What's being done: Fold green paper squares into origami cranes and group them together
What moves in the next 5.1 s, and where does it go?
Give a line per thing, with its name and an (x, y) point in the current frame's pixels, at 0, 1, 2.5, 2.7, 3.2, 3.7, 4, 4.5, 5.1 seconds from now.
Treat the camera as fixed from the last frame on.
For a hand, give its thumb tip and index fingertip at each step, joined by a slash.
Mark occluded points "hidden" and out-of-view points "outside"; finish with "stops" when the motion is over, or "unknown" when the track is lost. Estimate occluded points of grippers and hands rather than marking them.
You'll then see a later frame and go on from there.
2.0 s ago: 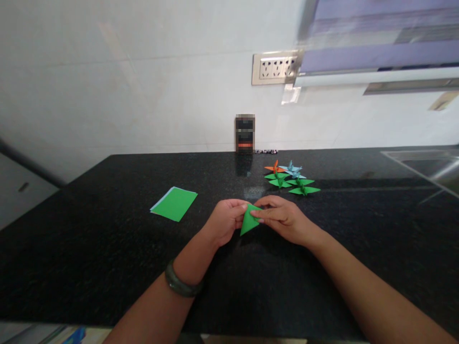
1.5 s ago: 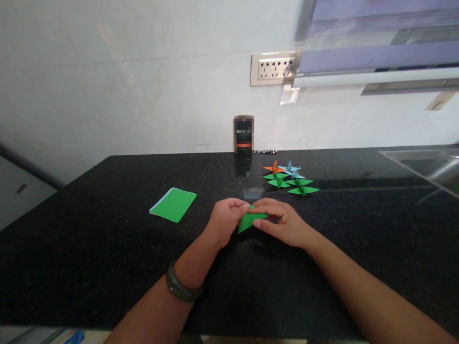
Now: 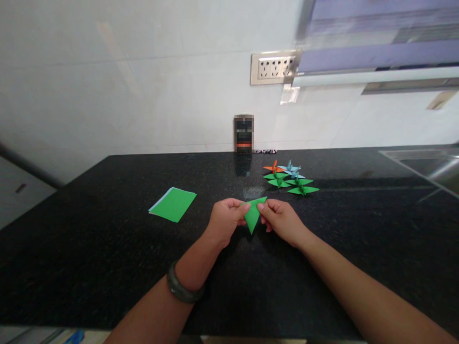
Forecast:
right hand: (256, 205)/(263, 219) (256, 205)/(267, 214) (259, 200)/(263, 212) (262, 197)/(265, 213) (266, 193)/(270, 210) (258, 203)/(263, 218) (257, 208)/(255, 210) (254, 214)/(254, 211) (256, 211)/(256, 207)

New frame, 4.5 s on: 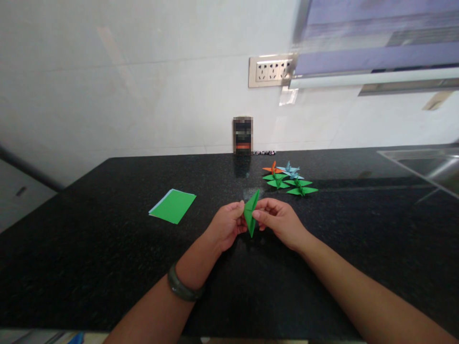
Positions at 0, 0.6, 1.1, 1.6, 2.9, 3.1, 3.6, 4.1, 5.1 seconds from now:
partly folded green origami paper: (251, 212) (254, 209) (264, 211) (263, 218) (260, 208) (259, 209) (252, 201) (251, 205) (251, 209)
left hand: (248, 200)/(250, 210) (246, 199)/(247, 209) (257, 205)/(260, 216) (258, 208)/(260, 221) (263, 221)/(257, 227) (265, 221)/(254, 230) (261, 213)/(255, 218) (241, 193)/(247, 208) (251, 204)/(251, 205)
right hand: (252, 215)/(252, 212) (254, 212)/(255, 208) (257, 212)/(258, 208) (264, 215)/(257, 213) (254, 215)/(255, 213) (260, 204)/(261, 207) (257, 206)/(262, 214) (254, 208)/(263, 217) (257, 207)/(263, 203)

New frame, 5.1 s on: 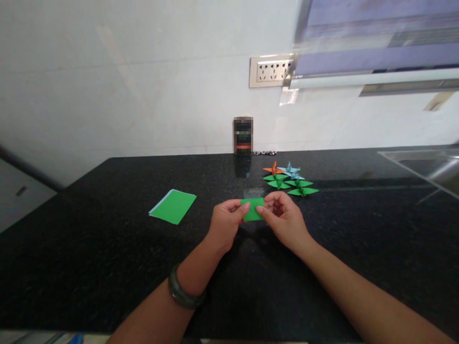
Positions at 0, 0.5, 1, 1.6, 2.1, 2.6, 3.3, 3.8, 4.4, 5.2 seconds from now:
left hand: (253, 204)/(252, 206) (253, 205)/(252, 207) (252, 205)/(256, 206) (250, 204)/(253, 209) (253, 206)/(251, 208) (252, 206)/(249, 208) (260, 211)/(259, 217) (252, 204)/(250, 214) (253, 204)/(251, 215) (254, 214)/(259, 208)
right hand: (258, 208)/(264, 203) (259, 208)/(265, 204) (262, 207)/(255, 204) (259, 218)/(247, 216) (254, 216)/(255, 220) (252, 215)/(261, 221) (265, 200)/(259, 201) (261, 213)/(264, 205) (260, 213)/(263, 206) (260, 209)/(258, 211)

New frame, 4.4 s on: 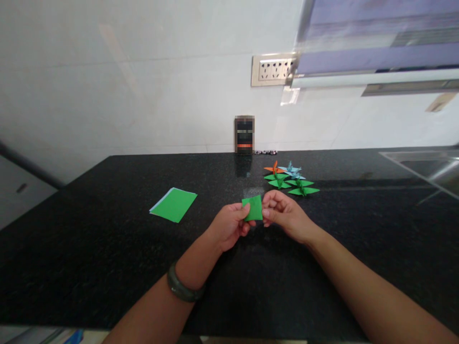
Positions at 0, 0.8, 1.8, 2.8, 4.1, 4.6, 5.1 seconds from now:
left hand: (254, 203)/(252, 214) (255, 213)/(260, 207) (257, 211)/(260, 216) (258, 214)/(258, 221) (254, 205)/(257, 208) (252, 202)/(251, 208) (253, 202)/(253, 209)
right hand: (262, 212)/(265, 204) (261, 207)/(260, 210) (260, 205)/(260, 213) (260, 206)/(262, 207) (252, 215)/(256, 216) (252, 215)/(251, 213) (254, 210)/(255, 217)

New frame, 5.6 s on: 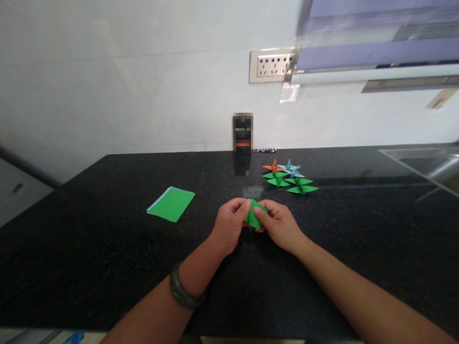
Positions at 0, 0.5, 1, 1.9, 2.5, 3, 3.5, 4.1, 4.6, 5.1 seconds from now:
left hand: (252, 202)/(253, 208) (251, 202)/(253, 210) (253, 202)/(252, 211) (249, 202)/(251, 212) (247, 200)/(250, 211) (257, 205)/(253, 212) (256, 204)/(255, 212) (258, 207)/(256, 210) (257, 207)/(257, 209) (258, 212)/(259, 217)
right hand: (252, 208)/(254, 219) (253, 206)/(254, 218) (253, 207)/(254, 219) (251, 209)/(253, 222) (250, 209)/(253, 224) (255, 206)/(255, 217) (257, 204)/(256, 215) (256, 205)/(254, 215) (258, 204)/(257, 217) (259, 201)/(264, 213)

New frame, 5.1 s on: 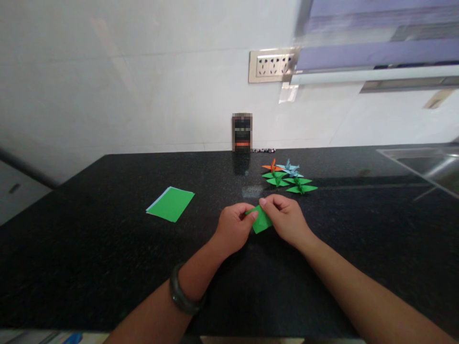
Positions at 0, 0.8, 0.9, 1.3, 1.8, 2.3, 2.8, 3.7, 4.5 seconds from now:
partly folded green origami paper: (260, 219) (247, 207) (246, 207) (248, 211) (249, 211) (249, 212) (248, 213) (246, 214) (243, 219)
left hand: (258, 211)/(259, 217) (248, 198)/(248, 200) (247, 199)/(249, 202) (246, 200)/(249, 202) (246, 201)/(249, 204) (245, 202)/(248, 206) (246, 202)/(248, 205) (247, 201)/(245, 207) (247, 205)/(244, 208)
right hand: (259, 201)/(264, 213) (253, 214)/(249, 206) (254, 212)/(249, 205) (258, 209)/(251, 210) (257, 209)/(254, 209) (258, 213)/(251, 211) (255, 215)/(251, 217) (256, 215)/(251, 220) (250, 219)/(247, 222)

